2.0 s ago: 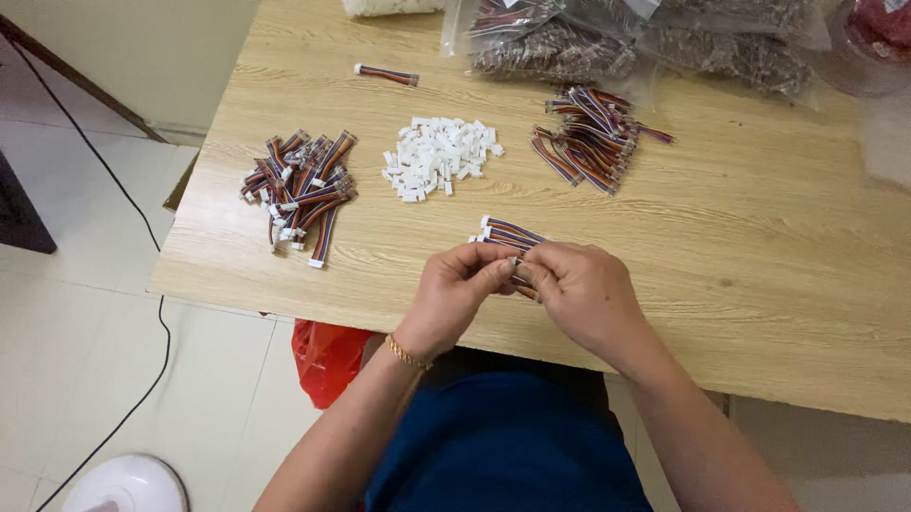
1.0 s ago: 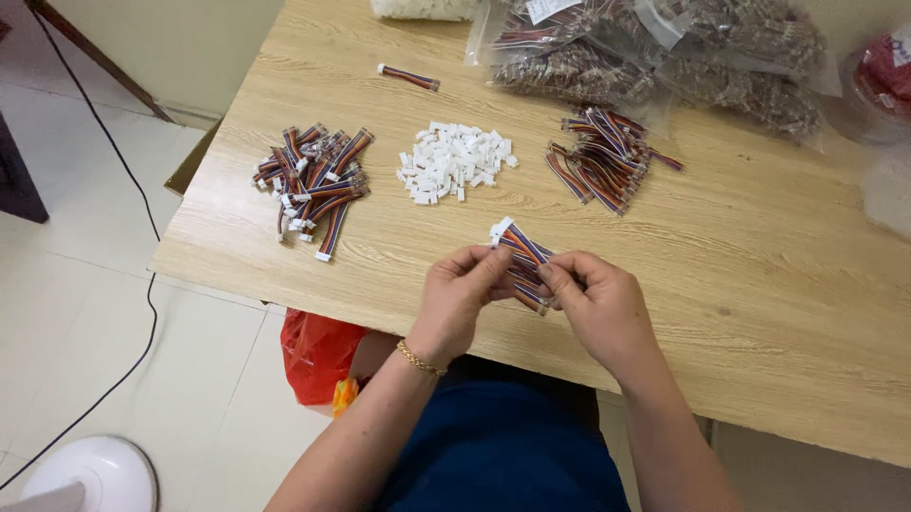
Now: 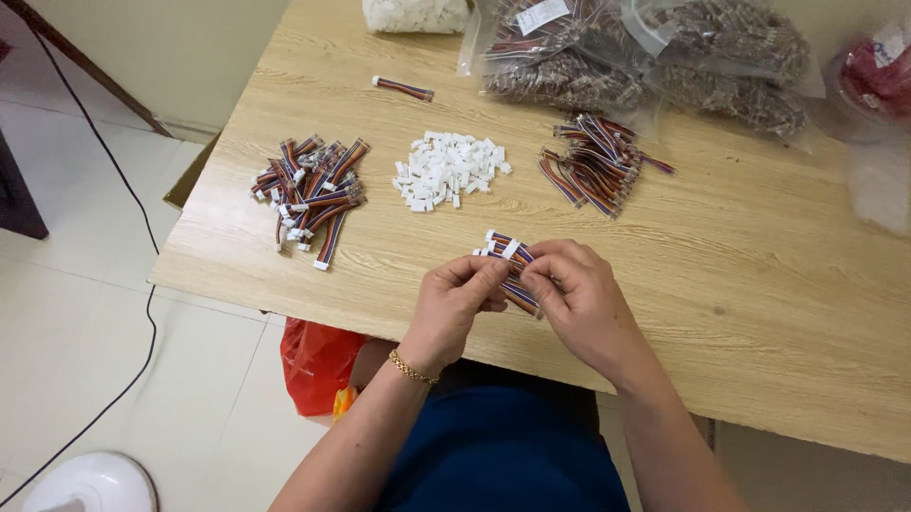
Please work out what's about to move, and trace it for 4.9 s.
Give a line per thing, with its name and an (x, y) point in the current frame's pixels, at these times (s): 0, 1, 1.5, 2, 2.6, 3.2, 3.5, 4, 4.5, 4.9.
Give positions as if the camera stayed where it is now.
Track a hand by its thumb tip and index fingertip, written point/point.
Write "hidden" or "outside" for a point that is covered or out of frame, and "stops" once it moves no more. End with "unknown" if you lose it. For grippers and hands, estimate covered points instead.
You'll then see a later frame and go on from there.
left hand: (503, 265)/(505, 269) (492, 255)/(502, 249) (489, 259)/(502, 254) (496, 260)/(507, 254) (494, 262)/(505, 256) (491, 264)/(504, 259) (491, 264)/(502, 258) (492, 264)/(503, 254) (497, 264)/(506, 254) (493, 260)/(501, 249)
right hand: (523, 275)/(525, 280) (512, 306)/(512, 313) (517, 285)/(523, 295) (521, 287)/(525, 295) (519, 288)/(523, 297) (518, 291)/(521, 301) (519, 289)/(525, 299) (519, 288)/(524, 301) (521, 284)/(526, 297) (518, 276)/(520, 285)

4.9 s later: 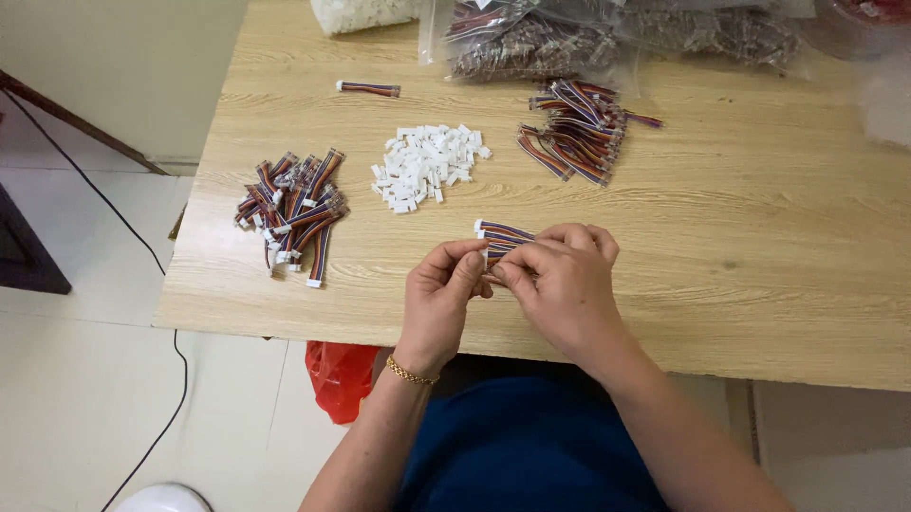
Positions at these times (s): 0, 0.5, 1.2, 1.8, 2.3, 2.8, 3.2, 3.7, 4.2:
multicolored ribbon cable with white connector: (507, 259) (505, 259) (515, 241) (512, 255) hidden hidden hidden hidden hidden
multicolored ribbon cable: (544, 158) (544, 158) (544, 158) (552, 159) (567, 165) (547, 199) (557, 185) (496, 187) (536, 240)
twisted multicolored ribbon cable: hidden hidden hidden hidden hidden hidden (590, 174) (553, 166) (548, 167)
left hand: (477, 253)/(484, 240) (476, 254)/(483, 243) (476, 235)/(485, 224) (462, 258)/(458, 249) (479, 254)/(482, 232) (524, 249)/(529, 215) (559, 199)/(558, 199) (504, 165)/(517, 172) (545, 237)/(554, 244)
right hand: (505, 266)/(508, 274) (497, 264)/(506, 276) (545, 251)/(541, 245) (558, 186)/(567, 167) (591, 181)/(587, 192) (569, 202)/(571, 205) (588, 190)/(579, 176) (561, 173)/(563, 140) (543, 204)/(521, 210)

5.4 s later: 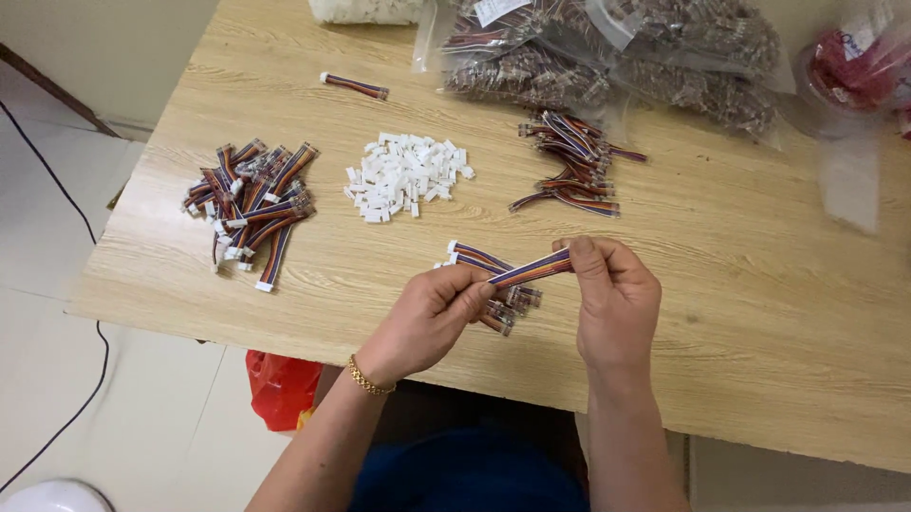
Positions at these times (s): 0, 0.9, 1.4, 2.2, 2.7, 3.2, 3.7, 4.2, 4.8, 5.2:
multicolored ribbon cable: (531, 269) (510, 289) (527, 298) (523, 289) (506, 285) (507, 282) (509, 275) (508, 291) (507, 297) (507, 299)
small white plastic connector: hidden hidden hidden hidden hidden (414, 213) (444, 238) (481, 271) (484, 281) (484, 284)
left hand: (492, 287)/(504, 297) (497, 295)/(489, 300) (514, 278)/(516, 270) (508, 271)/(515, 269) (502, 272)/(511, 273) (422, 222)/(415, 206) (439, 221)/(439, 216) (471, 255)/(486, 258) (477, 261)/(491, 260) (476, 265)/(488, 263)
right hand: (581, 237)/(568, 249) (507, 306)/(500, 311) (515, 287)/(511, 302) (515, 290)/(514, 305) (499, 283)/(490, 293) (497, 275)/(494, 291) (497, 262)/(496, 281) (496, 288)/(496, 307) (496, 297)/(496, 316) (499, 299)/(496, 319)

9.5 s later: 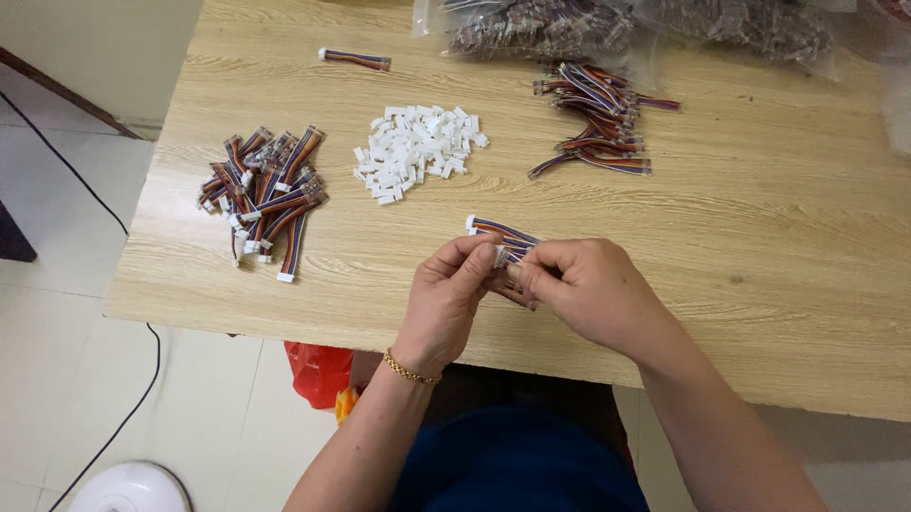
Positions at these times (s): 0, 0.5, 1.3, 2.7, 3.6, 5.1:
multicolored ribbon cable: (525, 262) (524, 258) (527, 257) (528, 260) (528, 238) (522, 241)
small white plastic connector: (500, 256) (501, 253) (504, 252) (506, 251) (506, 232) (501, 236)
left hand: (489, 246)/(498, 237) (504, 242)/(512, 233) (505, 245)/(511, 235) (519, 249)/(524, 247) (502, 231)/(508, 224) (495, 235)/(505, 231)
right hand: (525, 270)/(524, 290) (525, 266)/(524, 281) (526, 261)/(521, 272) (526, 264)/(521, 275) (527, 238)/(526, 250) (518, 245)/(519, 260)

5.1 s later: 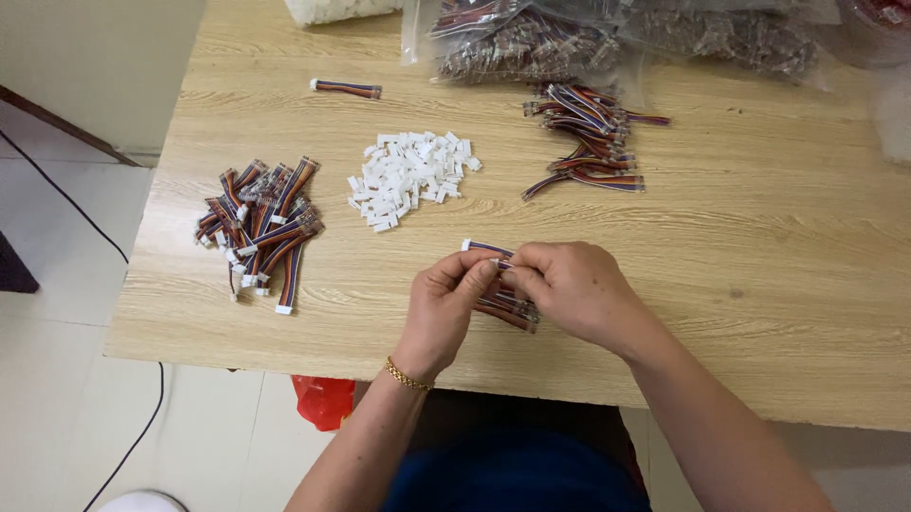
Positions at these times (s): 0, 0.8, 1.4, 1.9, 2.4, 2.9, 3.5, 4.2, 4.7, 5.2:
small white plastic connector: (497, 263) (497, 264) (502, 254) (472, 250) hidden hidden hidden hidden hidden hidden
multicolored ribbon cable: (606, 181) (606, 181) (606, 181) (602, 185) (564, 222) (529, 277) (552, 263) (527, 291) (525, 300) (525, 302)
left hand: (491, 262)/(501, 257) (492, 264)/(503, 255) (496, 253)/(503, 249) (484, 255)/(480, 230) (535, 274)/(521, 221) (534, 282)/(543, 280) (522, 288)/(533, 296) (522, 296)/(526, 299) (513, 308)/(519, 308) (516, 307)/(520, 315)
right hand: (514, 273)/(516, 288) (513, 277)/(513, 291) (514, 262)/(510, 263) (621, 199)/(632, 188) (597, 232)/(591, 205) (560, 282)/(550, 236) (588, 229)/(593, 188) (530, 285)/(529, 289) (540, 301)/(552, 312) (533, 306)/(544, 322)

